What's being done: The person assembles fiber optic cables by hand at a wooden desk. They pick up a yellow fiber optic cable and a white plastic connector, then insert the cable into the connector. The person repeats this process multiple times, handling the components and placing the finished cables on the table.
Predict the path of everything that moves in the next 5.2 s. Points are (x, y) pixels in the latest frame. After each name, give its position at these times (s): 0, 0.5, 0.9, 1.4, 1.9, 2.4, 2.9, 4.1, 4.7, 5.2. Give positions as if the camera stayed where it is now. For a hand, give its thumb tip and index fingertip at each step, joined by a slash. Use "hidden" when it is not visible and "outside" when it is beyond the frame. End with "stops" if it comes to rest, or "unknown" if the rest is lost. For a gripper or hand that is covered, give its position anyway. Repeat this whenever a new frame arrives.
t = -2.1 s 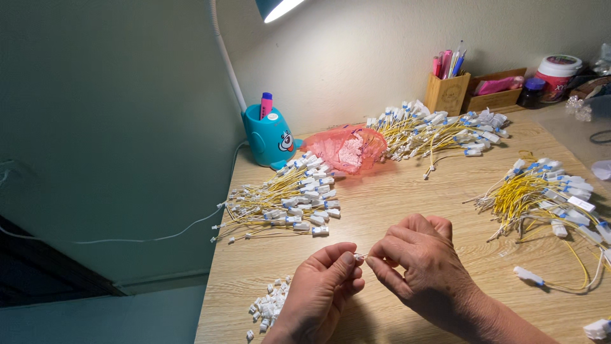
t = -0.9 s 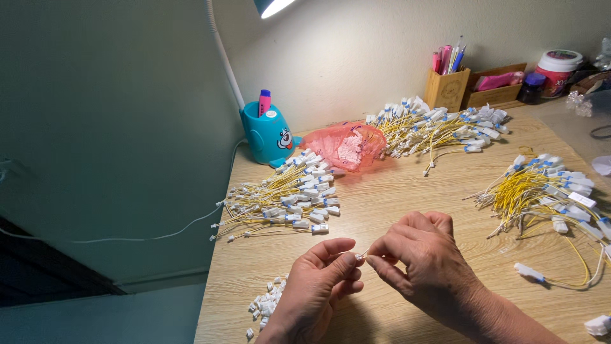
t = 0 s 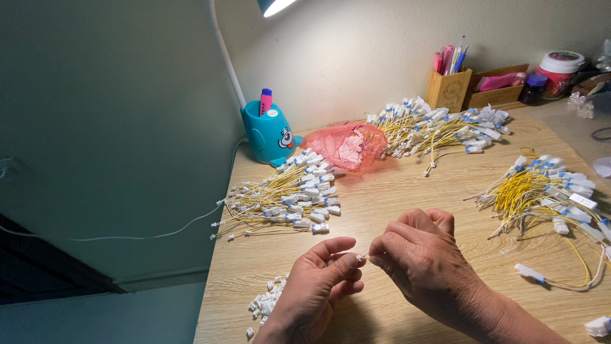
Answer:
yellow and white cable with blue-banded plug: (368, 255) (368, 256) (368, 256) (369, 260) (368, 261) (367, 258) (368, 263) (366, 261) (384, 248) (366, 241)
small white plastic connector: (360, 258) (359, 258) (360, 259) (363, 261) (363, 262) (361, 258) (363, 263) (361, 261) (356, 252) (322, 244)
left hand: (358, 256)/(354, 244) (358, 257)/(354, 243) (358, 257)/(355, 244) (359, 258)/(355, 244) (361, 261)/(357, 249) (358, 257)/(352, 242) (359, 260)/(355, 245) (356, 260)/(352, 241) (352, 253)/(346, 229) (321, 241)/(317, 216)
right hand: (370, 256)/(379, 262) (370, 256)/(380, 262) (369, 258)/(379, 263) (368, 259)/(378, 264) (368, 259)/(379, 266) (368, 261)/(373, 261) (367, 259)/(377, 267) (366, 263)/(372, 266) (370, 270)/(377, 235) (404, 247)/(389, 250)

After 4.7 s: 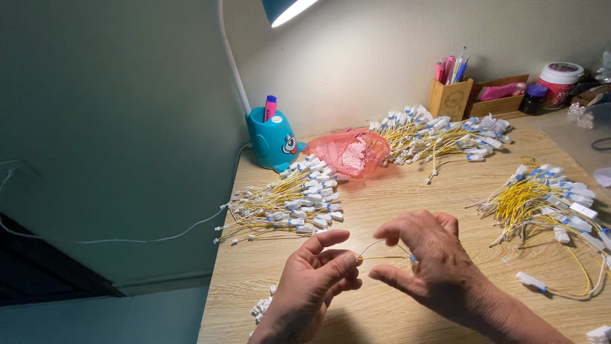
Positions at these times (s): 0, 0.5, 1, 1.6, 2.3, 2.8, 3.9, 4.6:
yellow and white cable with blue-banded plug: (387, 254) (369, 246) (377, 246) (373, 245) (279, 215) hidden hidden hidden
small white plastic connector: (359, 258) (325, 249) (330, 256) (327, 254) (228, 226) hidden hidden hidden
yellow and white cable with blue-banded plug: (558, 292) (558, 292) (558, 292) (558, 292) (558, 292) (558, 292) (365, 265) (364, 264)
left hand: (356, 258)/(349, 235) (325, 246)/(321, 221) (332, 254)/(324, 228) (326, 249)/(317, 228) (236, 227)/(228, 214) (284, 237)/(276, 218) (370, 267)/(363, 247) (372, 265)/(371, 276)
right hand: (373, 275)/(380, 241) (407, 253)/(391, 256) (421, 228)/(409, 235) (416, 230)/(406, 239) (321, 201)/(327, 209) (515, 246)/(507, 244) (380, 244)/(381, 248) (374, 255)/(371, 251)

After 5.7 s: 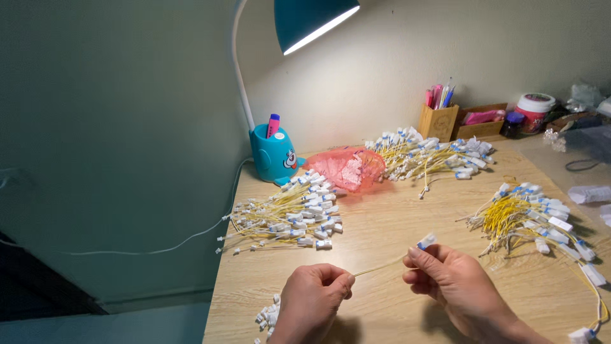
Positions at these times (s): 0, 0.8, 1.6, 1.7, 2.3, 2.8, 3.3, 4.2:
yellow and white cable with blue-banded plug: (382, 267) (364, 292) (368, 295) (366, 295) (369, 298) (370, 298) (370, 298) (381, 296)
left hand: (350, 278)/(354, 288) (359, 293)/(356, 301) (348, 283)/(351, 288) (348, 283)/(351, 289) (325, 318)/(326, 300) (324, 331)/(324, 320) (336, 292)/(334, 290) (343, 266)/(346, 257)
right hand: (413, 252)/(409, 259) (367, 289)/(365, 292) (371, 282)/(375, 289) (366, 291)/(364, 283) (368, 284)/(372, 291) (369, 282)/(374, 290) (367, 277)/(372, 289) (370, 267)/(373, 272)

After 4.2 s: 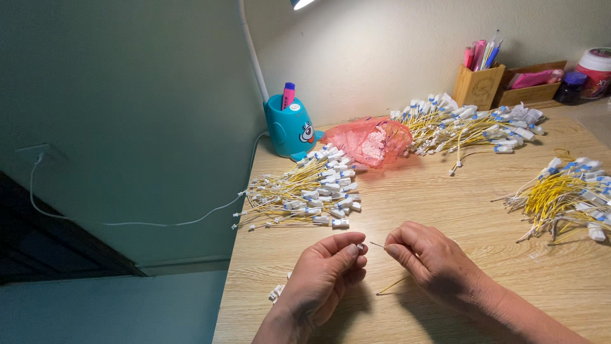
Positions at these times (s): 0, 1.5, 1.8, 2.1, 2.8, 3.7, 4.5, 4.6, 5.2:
small white plastic connector: (360, 247) (368, 251) (371, 257) (374, 259) (373, 256) (374, 255) (378, 259) (379, 261) (373, 255)
left hand: (358, 247)/(363, 237) (364, 244)/(372, 253) (368, 248)/(375, 260) (372, 251)/(376, 264) (372, 247)/(373, 253) (374, 256)/(375, 250) (377, 258)/(379, 255) stops
right hand: (389, 248)/(392, 253) (390, 253)/(393, 257) (393, 255)/(396, 257) (390, 256)/(394, 258) (390, 258)/(395, 263) (392, 255)/(401, 263) (393, 259)/(399, 265) (393, 260)/(398, 266) (387, 261)/(395, 266)

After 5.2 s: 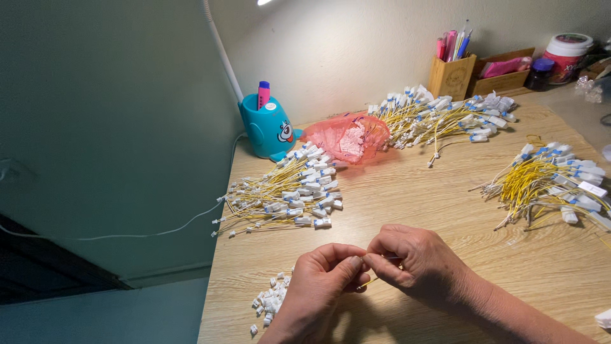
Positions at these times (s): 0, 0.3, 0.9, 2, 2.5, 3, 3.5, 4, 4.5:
yellow and white cable with blue-banded plug: (374, 278) (378, 249) (364, 243) (366, 248) (367, 249) (367, 253) (366, 255) (366, 256) (365, 218)
small white plastic connector: (355, 254) (352, 251) (346, 246) (355, 251) (356, 253) (358, 257) (360, 256) (362, 257) (323, 228)
left hand: (361, 257)/(363, 255) (350, 248)/(352, 246) (344, 244)/(346, 241) (351, 249)/(350, 245) (353, 251)/(353, 248) (356, 256)/(354, 251) (357, 257)/(355, 251) (359, 258)/(354, 248) (316, 233)/(320, 224)
right hand: (369, 259)/(377, 263) (370, 260)/(364, 250) (362, 266)/(367, 274) (370, 249)/(377, 256) (373, 250)/(381, 256) (371, 256)/(378, 261) (368, 254)/(378, 263) (367, 256)/(375, 264) (389, 234)/(380, 236)

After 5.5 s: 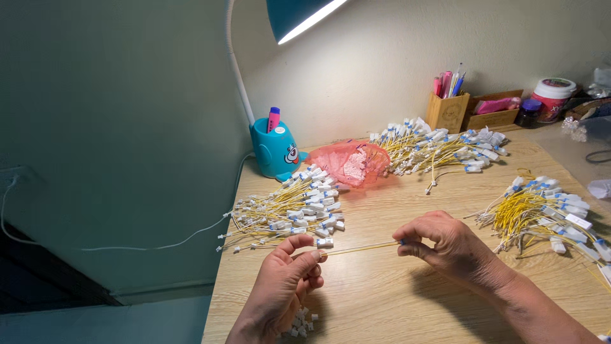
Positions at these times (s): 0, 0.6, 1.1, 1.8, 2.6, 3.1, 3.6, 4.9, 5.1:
yellow and white cable with blue-banded plug: (364, 247) (294, 228) (286, 228) hidden hidden hidden hidden hidden hidden
yellow and white cable with chunky white plug: hidden hidden hidden outside (369, 263) (367, 275) (366, 273) (368, 275) (375, 269)
left hand: (323, 254)/(312, 239) (262, 233)/(249, 227) (246, 242)/(236, 226) (317, 252)/(311, 234) (368, 268)/(370, 253) (367, 281)/(369, 279) (366, 283)/(363, 287) (368, 279)/(360, 284) (369, 279)/(365, 284)
right hand: (398, 252)/(397, 239) (333, 230)/(333, 220) (328, 219)/(326, 203) outside/(598, 321) (372, 249)/(368, 251) (372, 258)/(369, 265) (373, 258)/(366, 257) (374, 268)/(384, 237) (382, 257)/(398, 228)

